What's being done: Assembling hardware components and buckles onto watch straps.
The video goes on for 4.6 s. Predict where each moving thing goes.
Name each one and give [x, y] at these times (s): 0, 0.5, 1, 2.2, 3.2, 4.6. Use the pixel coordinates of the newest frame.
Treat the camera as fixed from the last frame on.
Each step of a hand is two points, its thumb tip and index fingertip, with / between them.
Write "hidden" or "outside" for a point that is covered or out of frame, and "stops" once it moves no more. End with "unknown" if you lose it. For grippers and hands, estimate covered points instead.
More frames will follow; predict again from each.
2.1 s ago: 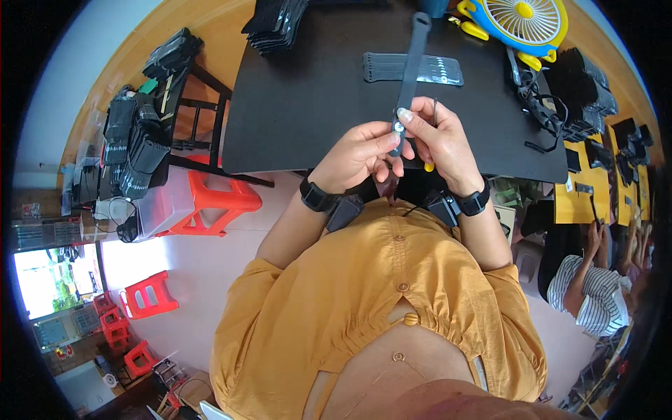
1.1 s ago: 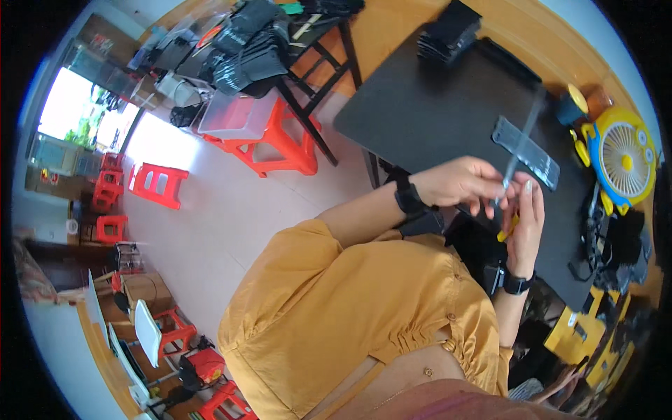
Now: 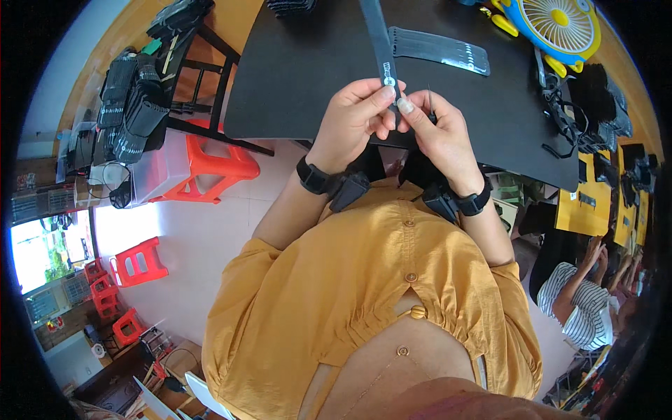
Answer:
black strap with white logo: [378, 37] [362, 40] [382, 51] [398, 50] [401, 51] [407, 53]
small yellow-handled screwdriver: [433, 118] [416, 119] [420, 143] [421, 144] [408, 116] hidden
left hand: [387, 90]/[403, 88] [384, 91]/[398, 89] [385, 94]/[401, 97] [387, 97]/[403, 105] [393, 98]/[405, 105] [383, 95]/[395, 98]
right hand: [403, 104]/[402, 114] [411, 108]/[402, 119] [410, 113]/[399, 127] [416, 118]/[407, 134] [417, 128]/[416, 123] [410, 127]/[405, 115]

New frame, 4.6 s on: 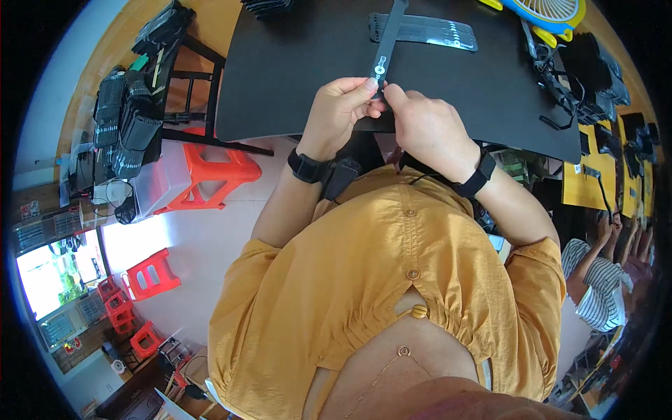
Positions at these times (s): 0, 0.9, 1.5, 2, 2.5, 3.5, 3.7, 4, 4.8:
black strap with white logo: [390, 37] [417, 48] [424, 52] [428, 43] [433, 54] [422, 47] [415, 44] [426, 45] [436, 53]
small yellow-handled screwdriver: hidden [422, 94] [422, 97] [427, 88] [425, 92] [419, 106] [420, 107] [422, 107] [426, 109]
left hand: [370, 81]/[383, 84] [370, 79]/[380, 74] [375, 84]/[382, 81] [385, 79]/[383, 64] [395, 97]/[396, 85] [385, 106]/[386, 98] [390, 106]/[392, 100] [389, 102]/[391, 95] [400, 106]/[402, 96]
right hand: [401, 111]/[395, 99] [397, 93]/[391, 88] [395, 93]/[390, 92] [405, 84]/[402, 86] [413, 90]/[413, 90] [396, 100]/[406, 109] [399, 100]/[408, 108] [407, 102]/[410, 107] [415, 102]/[411, 103]

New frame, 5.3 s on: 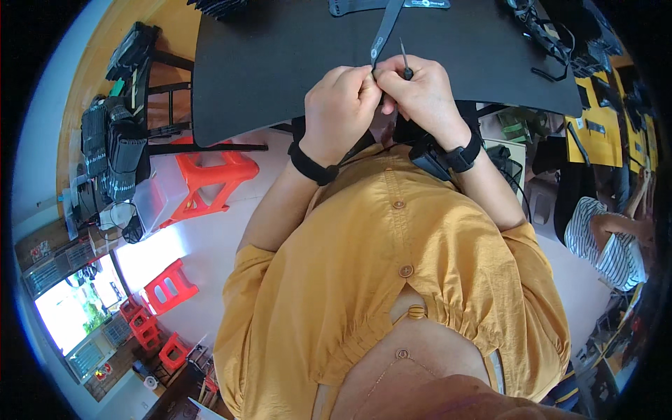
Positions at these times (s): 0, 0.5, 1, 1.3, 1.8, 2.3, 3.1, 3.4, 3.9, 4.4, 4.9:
black strap with white logo: [388, 21] [370, 25] [340, 30] [345, 16] [346, 16] [339, 17] [336, 19] [351, 20] [389, 26] [399, 48] [394, 55]
small yellow-handled screwdriver: [407, 73] [413, 69] [405, 80] [399, 83] [405, 77] [406, 65] [407, 61] [378, 81] [404, 116] [410, 116] hidden
left hand: [371, 79]/[369, 69] [369, 76]/[367, 68] [353, 80]/[354, 79] [356, 87]/[354, 85] [357, 86]/[352, 86] [365, 79]/[357, 80] [363, 82]/[358, 81] [354, 79]/[349, 79] [366, 86]/[359, 88] [364, 94]/[356, 92] [360, 97]/[350, 98]
right hand: [381, 74]/[377, 81] [384, 65]/[376, 67] [375, 75]/[370, 63] [371, 81]/[370, 83] [371, 79]/[369, 86] [373, 70]/[370, 73] [370, 55]/[368, 63] [381, 78]/[376, 89] [384, 89]/[380, 107] [387, 99]/[382, 110] [392, 111]/[391, 117]

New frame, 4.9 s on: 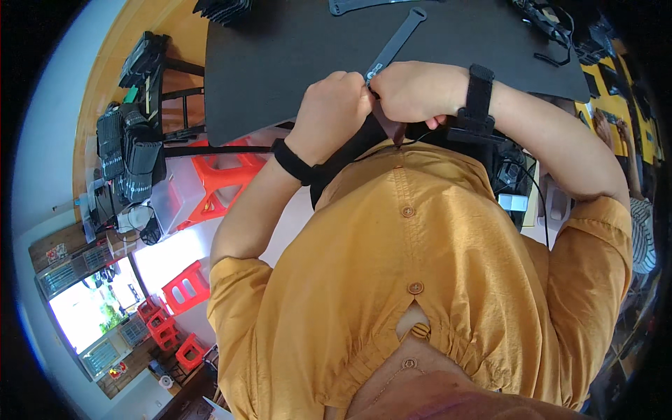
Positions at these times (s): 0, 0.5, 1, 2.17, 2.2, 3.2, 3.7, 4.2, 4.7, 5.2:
black strap with white logo: [393, 47] [419, 54] [393, 50] [365, 42] [366, 42] [367, 43] [350, 51] [371, 39] [407, 34] [479, 36]
small yellow-handled screwdriver: hidden hidden hidden [395, 101] [395, 101] [387, 66] [381, 44] [348, 94] [413, 92] [524, 81]
left hand: [366, 92]/[357, 94] [368, 90]/[357, 88] [362, 91]/[352, 89] [345, 82]/[343, 77] [345, 81]/[344, 78] [348, 75]/[349, 93] [374, 25]/[376, 1] [366, 23]/[376, 8] [375, 32]/[377, 8] [378, 33]/[378, 7]
right hand: [398, 104]/[399, 111] [399, 96]/[401, 105] [395, 97]/[399, 106] [383, 92]/[378, 102] [381, 91]/[376, 102] [392, 100]/[383, 92] [387, 56]/[377, 49] [351, 100]/[343, 80] [418, 104]/[414, 86] [507, 61]/[511, 48]

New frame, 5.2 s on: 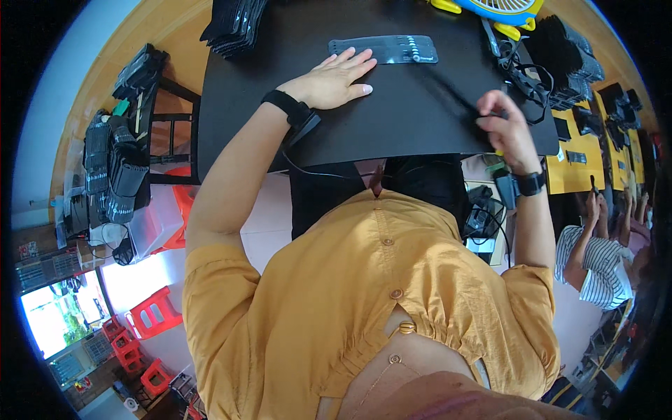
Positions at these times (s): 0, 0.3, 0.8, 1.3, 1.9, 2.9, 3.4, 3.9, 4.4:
black strap with white logo: [462, 101] [505, 91] [356, 61] [328, 72] [307, 67] [316, 73] [314, 73] [316, 73] [330, 78]
small yellow-handled screwdriver: [498, 142] [535, 152] [428, 113] [385, 140] [374, 146] [374, 164] [374, 164] [375, 165] [375, 170]
left hand: [368, 89]/[371, 62] [370, 85]/[371, 59] [367, 94]/[376, 92] [336, 102]/[354, 96] [319, 114]/[332, 101] [320, 119]/[338, 110] [320, 120]/[339, 112] [320, 120]/[339, 113] [325, 129]/[335, 123]
right hand: [484, 124]/[490, 111] [533, 132]/[542, 121] [395, 120]/[402, 106] [366, 117]/[359, 133] [359, 121]/[348, 132] [357, 132]/[346, 151] [359, 134]/[347, 153] [360, 136]/[348, 153] [356, 145]/[349, 160]

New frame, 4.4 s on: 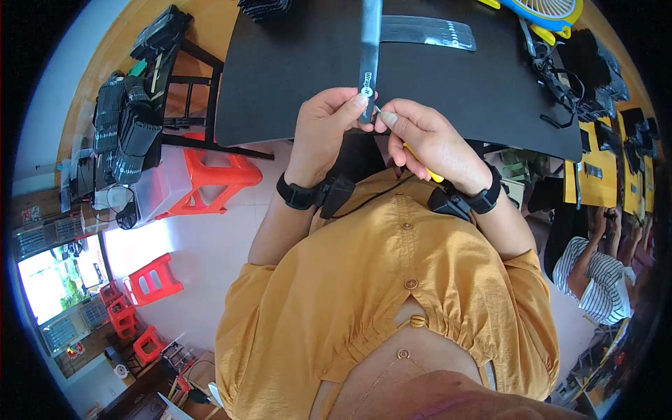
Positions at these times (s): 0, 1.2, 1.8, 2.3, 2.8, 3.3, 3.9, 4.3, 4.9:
black strap with white logo: [370, 47] [337, 52] [354, 55] [336, 53] [353, 44] [328, 44] [351, 47] stops
small yellow-handled screwdriver: [406, 146] [406, 127] [406, 139] [369, 108] [376, 111] [375, 106] [402, 103] [403, 106] [395, 103]
left hand: [358, 97]/[369, 94] [356, 106]/[364, 109] [353, 108]/[358, 109] [350, 102]/[361, 102] [351, 97]/[364, 94] [343, 90]/[357, 84] [351, 97]/[367, 84] [356, 101]/[369, 91] [355, 99]/[359, 92]
right hand: [390, 118]/[381, 132] [383, 100]/[376, 119] [385, 122]/[381, 133] [389, 125]/[387, 115] [377, 119]/[374, 124] [381, 115]/[383, 113] [377, 103]/[367, 98] [379, 103]/[371, 97] [375, 99]/[368, 101]

